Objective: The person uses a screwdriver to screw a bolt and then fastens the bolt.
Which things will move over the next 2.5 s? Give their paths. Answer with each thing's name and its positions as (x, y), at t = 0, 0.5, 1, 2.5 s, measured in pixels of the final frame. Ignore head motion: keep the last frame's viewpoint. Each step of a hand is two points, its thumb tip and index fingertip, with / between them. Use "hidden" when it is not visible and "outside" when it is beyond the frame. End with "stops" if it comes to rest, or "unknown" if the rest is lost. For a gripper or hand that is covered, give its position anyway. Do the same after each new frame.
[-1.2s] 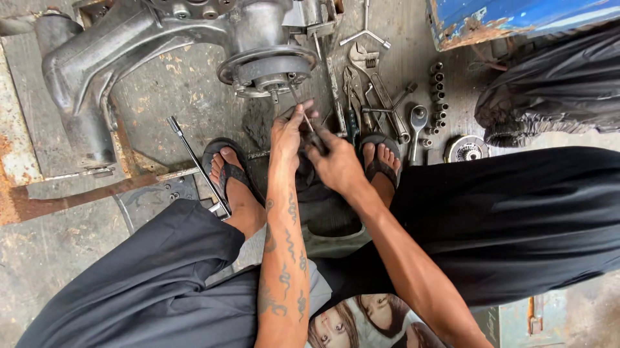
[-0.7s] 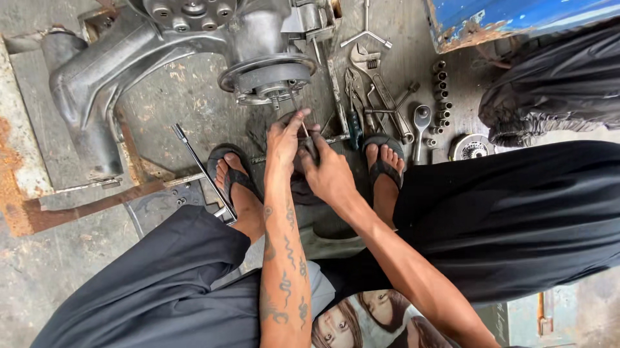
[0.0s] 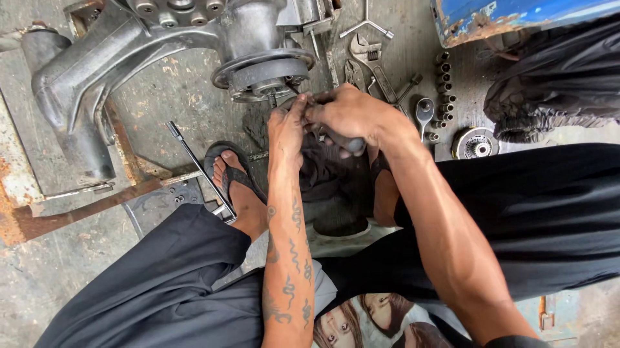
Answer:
screwdriver with dark handle: (327, 130) (310, 158) (293, 142) (302, 146)
left hand: (306, 95)/(312, 95) (302, 105)/(311, 109) (292, 106)/(298, 95) (275, 108)/(281, 85)
right hand: (313, 118)/(319, 111) (307, 176)/(312, 155) (281, 161)/(288, 138) (301, 157)/(306, 153)

